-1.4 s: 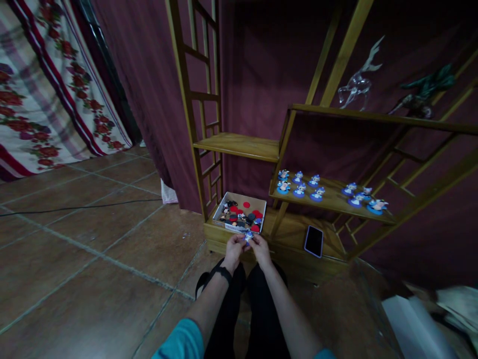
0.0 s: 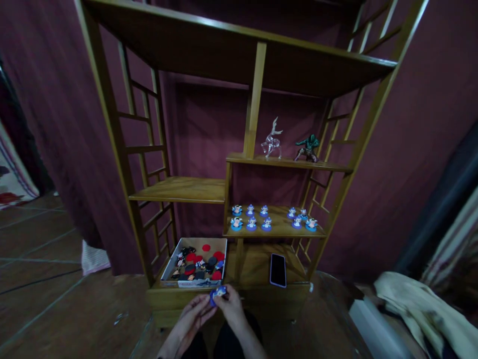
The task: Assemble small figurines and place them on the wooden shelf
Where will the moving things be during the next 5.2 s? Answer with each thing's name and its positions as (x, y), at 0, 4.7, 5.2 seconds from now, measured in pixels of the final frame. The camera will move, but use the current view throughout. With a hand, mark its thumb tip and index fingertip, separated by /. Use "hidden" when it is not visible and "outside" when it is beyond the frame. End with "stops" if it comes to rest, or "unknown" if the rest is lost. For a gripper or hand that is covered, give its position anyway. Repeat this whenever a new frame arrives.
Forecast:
small blue-white figurine on blue base: (218, 294) (282, 222) (283, 224)
right hand: (214, 300)/(216, 292) (282, 228)/(288, 220) (282, 227)/(286, 220)

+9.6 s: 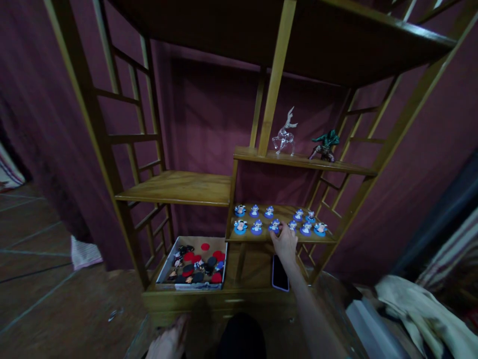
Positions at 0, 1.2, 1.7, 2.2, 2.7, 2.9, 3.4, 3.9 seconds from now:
small blue-white figurine: (220, 265) (220, 265) (220, 265) (216, 263) (213, 261) (206, 268) (202, 260) (204, 257)
right hand: (275, 231)/(282, 223) (257, 234)/(264, 224) (223, 275)/(216, 274) (216, 269)/(215, 270) (212, 264)/(209, 259) (208, 269)/(206, 265) (205, 258)/(207, 253) (207, 254)/(208, 253)

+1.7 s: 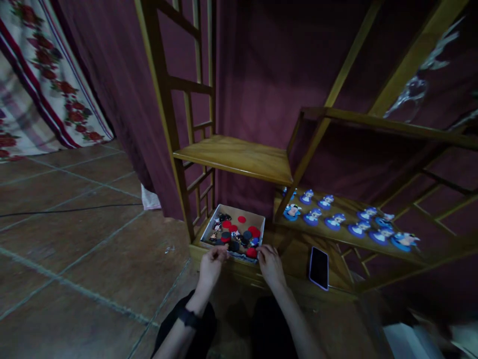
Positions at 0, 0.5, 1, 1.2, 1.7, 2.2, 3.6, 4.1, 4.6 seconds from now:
small blue-white figurine: (255, 241) (252, 238) (250, 235) (244, 239) (241, 231) (244, 229) (261, 226) (257, 226) (258, 223)
left hand: (227, 250)/(227, 250) (222, 226)/(221, 223) (222, 225)/(222, 222) (238, 232)/(238, 232) (243, 235)/(241, 228) (244, 232)/(241, 229) (224, 229)/(225, 227) (227, 238)/(229, 233) (235, 227)/(239, 225)
right hand: (263, 253)/(255, 250) (251, 242)/(250, 243) (250, 238)/(247, 232) (246, 241)/(245, 238) (246, 231)/(246, 226) (248, 228)/(248, 226) (264, 222)/(264, 220) stops

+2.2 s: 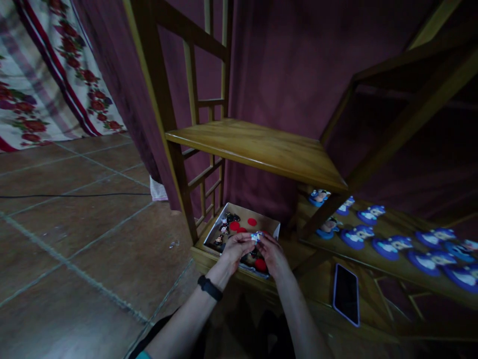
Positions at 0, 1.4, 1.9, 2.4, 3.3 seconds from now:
small blue-white figurine: (255, 237) (277, 235) (272, 234) (274, 231) (263, 236)
red round figurine base: (242, 232) (242, 232) (242, 232) (243, 235) (246, 243)
left hand: (256, 242)/(252, 237) (232, 232)/(233, 230) (234, 242)/(237, 237) (244, 231)/(249, 229) (245, 248)/(242, 242)
right hand: (261, 237)/(261, 234) (281, 230)/(281, 228) (277, 229)/(276, 227) (277, 228)/(278, 225) (269, 234)/(267, 230)

